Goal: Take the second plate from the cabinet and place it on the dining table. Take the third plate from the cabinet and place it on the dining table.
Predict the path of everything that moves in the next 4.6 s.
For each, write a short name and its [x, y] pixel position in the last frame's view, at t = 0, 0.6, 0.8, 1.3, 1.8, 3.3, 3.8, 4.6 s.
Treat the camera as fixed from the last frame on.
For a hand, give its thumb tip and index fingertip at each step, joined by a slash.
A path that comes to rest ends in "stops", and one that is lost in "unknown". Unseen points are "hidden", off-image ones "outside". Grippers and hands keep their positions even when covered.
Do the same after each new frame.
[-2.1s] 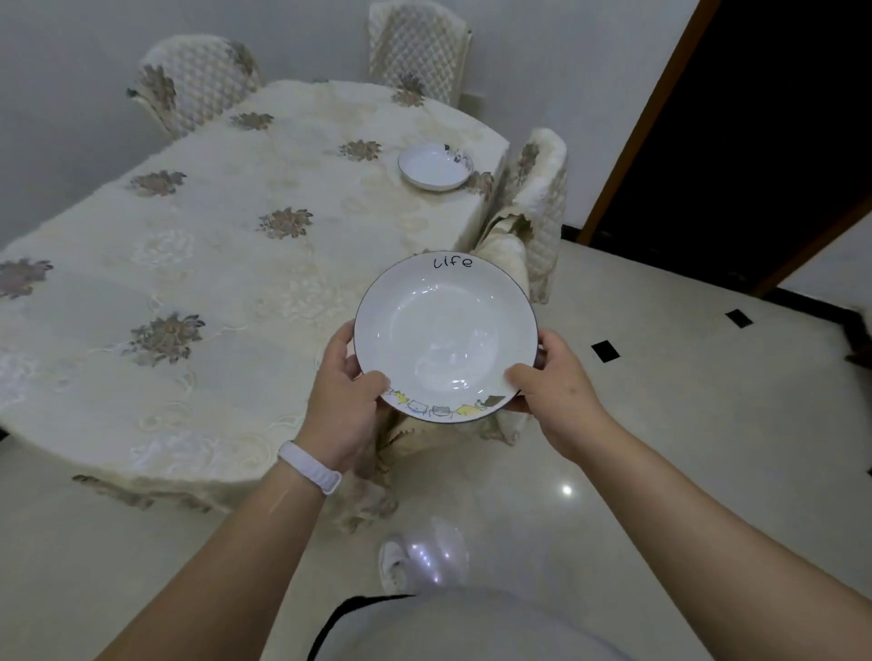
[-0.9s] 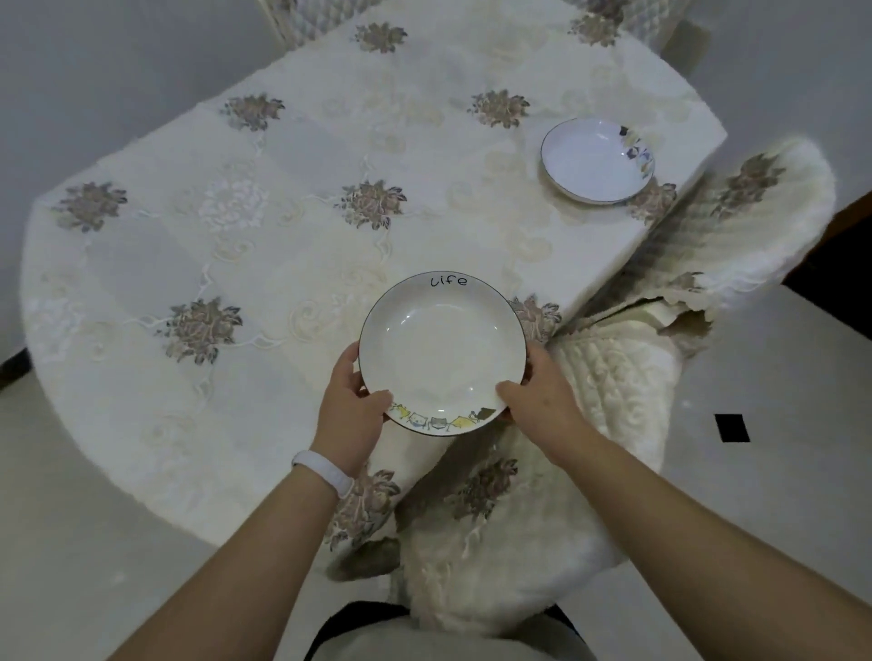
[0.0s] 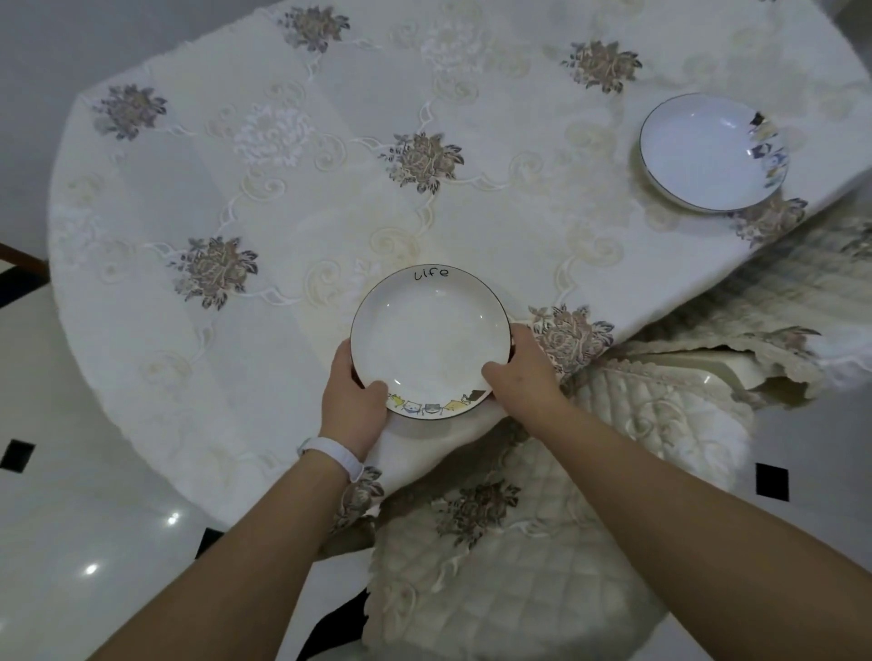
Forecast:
left hand: [381, 385]/[378, 340] [332, 400]/[323, 369] [293, 452]/[288, 422] outside outside unknown
right hand: [492, 366]/[494, 331] [503, 351]/[502, 316] [453, 387]/[454, 349] outside/[147, 604] outside unknown

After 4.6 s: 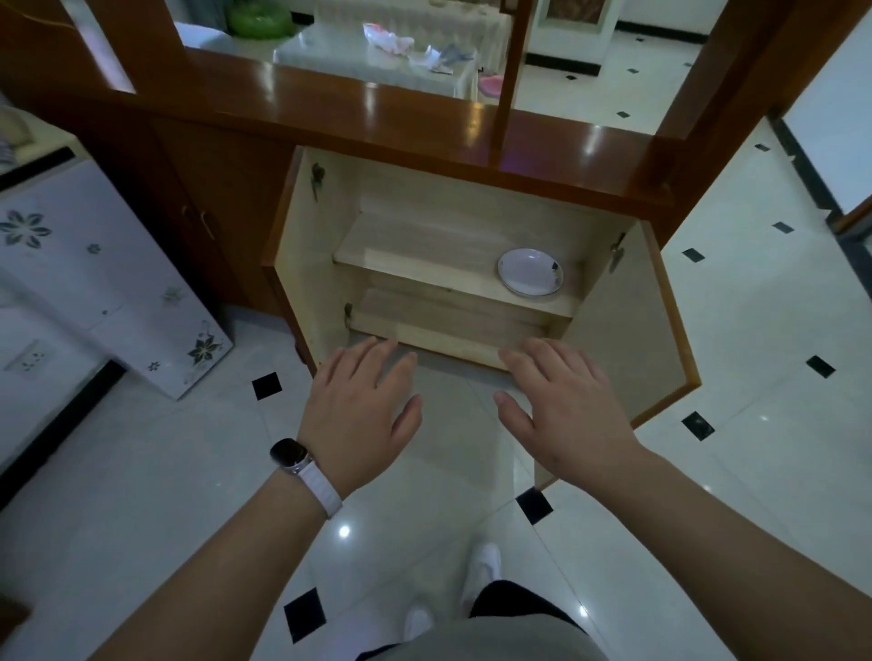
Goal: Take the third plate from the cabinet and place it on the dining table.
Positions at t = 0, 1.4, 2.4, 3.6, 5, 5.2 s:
white plate with cartoon rim: [530, 273] [530, 273] [530, 273] [531, 269] [556, 255] [577, 233]
left hand: [412, 396]/[404, 362] [496, 240]/[495, 230] [504, 266]/[502, 265] [501, 272]/[510, 270] [511, 256]/[524, 230] [527, 236]/[544, 205]
right hand: [505, 393]/[512, 361] [556, 243]/[561, 243] [545, 274]/[558, 274] [544, 294]/[549, 285] [576, 293]/[592, 277] [596, 272]/[614, 256]

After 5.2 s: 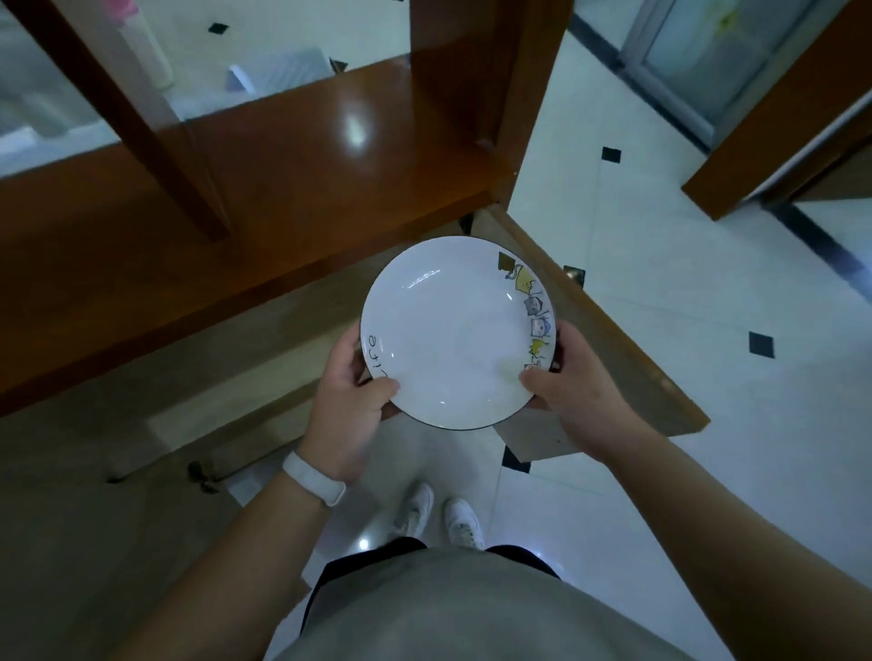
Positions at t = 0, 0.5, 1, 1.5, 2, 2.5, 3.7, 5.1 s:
white plate with cartoon rim: [458, 333] [602, 353] outside outside hidden hidden hidden hidden
left hand: [398, 385]/[381, 317] [509, 374]/[532, 301] [826, 569]/outside outside unknown
right hand: [522, 371]/[523, 331] [654, 443]/[685, 388] outside outside unknown

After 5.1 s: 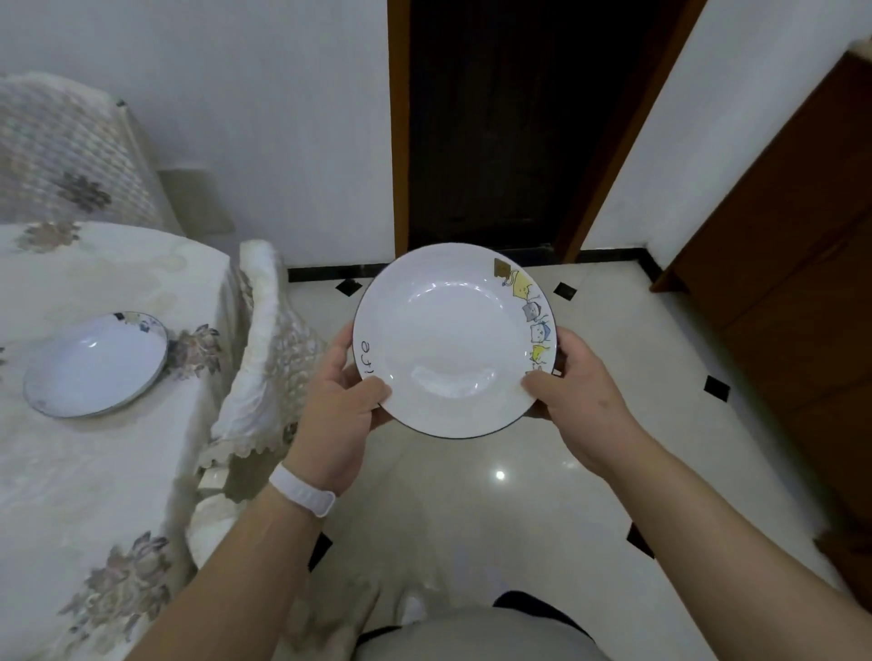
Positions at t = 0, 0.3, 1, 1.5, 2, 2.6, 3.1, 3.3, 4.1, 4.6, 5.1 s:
white plate with cartoon rim: [455, 341] [442, 289] [429, 138] [367, 114] [271, 77] [170, 100] [106, 84] [87, 90] outside outside outside
left hand: [383, 393]/[374, 317] [382, 333]/[377, 275] [403, 162]/[384, 131] [346, 138]/[324, 113] [255, 103]/[232, 75] [170, 127]/[126, 105] [127, 107]/[78, 97] [118, 113]/[65, 105] [31, 199]/outside [22, 261]/outside [17, 268]/outside
right hand: [528, 378]/[522, 330] [504, 319]/[497, 279] [470, 156]/[463, 131] [407, 127]/[397, 103] [312, 88]/[298, 65] [211, 101]/[185, 84] [140, 81]/[110, 69] [118, 85]/[85, 75] [24, 162]/outside [12, 216]/outside [17, 232]/outside

